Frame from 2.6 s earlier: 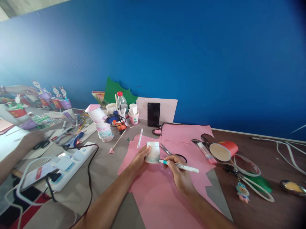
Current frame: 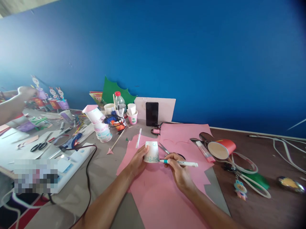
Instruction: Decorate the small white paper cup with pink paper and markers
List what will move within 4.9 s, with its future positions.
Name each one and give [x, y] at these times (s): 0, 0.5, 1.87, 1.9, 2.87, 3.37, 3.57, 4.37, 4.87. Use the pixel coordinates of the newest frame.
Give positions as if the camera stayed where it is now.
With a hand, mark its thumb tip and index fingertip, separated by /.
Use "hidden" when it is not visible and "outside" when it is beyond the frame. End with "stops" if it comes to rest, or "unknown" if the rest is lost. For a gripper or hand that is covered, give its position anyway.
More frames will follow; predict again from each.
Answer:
small white paper cup: [152, 152] [152, 152] [153, 152] [153, 152] [163, 153] [159, 152] [161, 154] [158, 150] [159, 147]
white marker with teal tip: [179, 163] [185, 157] [168, 165] [168, 165] [172, 164] [175, 163] [175, 164] [175, 167] [172, 167]
left hand: [149, 145]/[153, 149] [149, 145]/[152, 147] [149, 145]/[156, 146] [149, 146]/[156, 146] [153, 155]/[159, 141] [154, 153]/[159, 145] [154, 153]/[159, 144] [155, 149]/[157, 142] [153, 150]/[159, 143]
right hand: [167, 159]/[165, 162] [178, 148]/[173, 151] [161, 161]/[158, 153] [162, 161]/[158, 153] unknown

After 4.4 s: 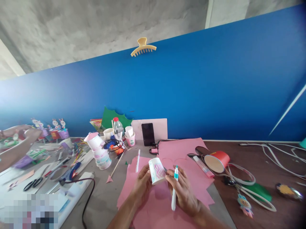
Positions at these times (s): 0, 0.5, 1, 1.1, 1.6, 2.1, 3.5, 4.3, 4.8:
small white paper cup: [157, 171] [157, 168] [151, 169] [150, 169] [146, 167] [153, 173] [135, 172] [117, 174] [117, 174]
white marker with teal tip: [175, 188] [173, 187] [171, 192] [172, 190] [174, 179] [173, 179] [182, 168] [212, 149] [173, 190]
red paper cup: [218, 162] [218, 162] [218, 162] [218, 162] [218, 162] [218, 162] [218, 162] [209, 154] [156, 182]
left hand: [154, 169]/[156, 163] [152, 172]/[158, 163] [156, 175]/[155, 163] [155, 174]/[154, 164] [152, 171]/[146, 161] [157, 180]/[150, 162] [146, 172]/[139, 157] [151, 175]/[148, 162] [150, 173]/[155, 163]
right hand: [172, 181]/[163, 177] [172, 182]/[162, 177] [168, 183]/[159, 180] [168, 181]/[161, 178] [171, 175]/[165, 170] [172, 176]/[164, 170] [178, 166]/[175, 159] [210, 150]/[207, 148] [163, 187]/[159, 180]

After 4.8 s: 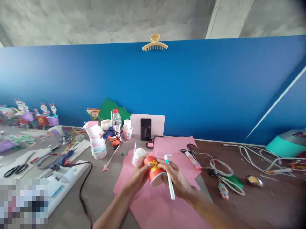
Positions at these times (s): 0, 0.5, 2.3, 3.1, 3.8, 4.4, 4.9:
white marker with teal tip: [169, 177] [173, 152] [164, 155] [164, 154] [181, 157] [175, 199] [177, 198]
red paper cup: [154, 170] [146, 163] [148, 164] [147, 164] [146, 162] [145, 161] [153, 171]
smaller pink paper sheet: [174, 145] [174, 145] [176, 145] [175, 144] [197, 150] [183, 184] [179, 190]
left hand: [149, 162]/[153, 155] [144, 158]/[138, 151] stops
right hand: [160, 174]/[156, 169] [172, 153]/[168, 147] [166, 155]/[160, 153] [166, 155]/[160, 153] [177, 155]/[170, 153] [170, 195]/[162, 189] [173, 200]/[164, 186]

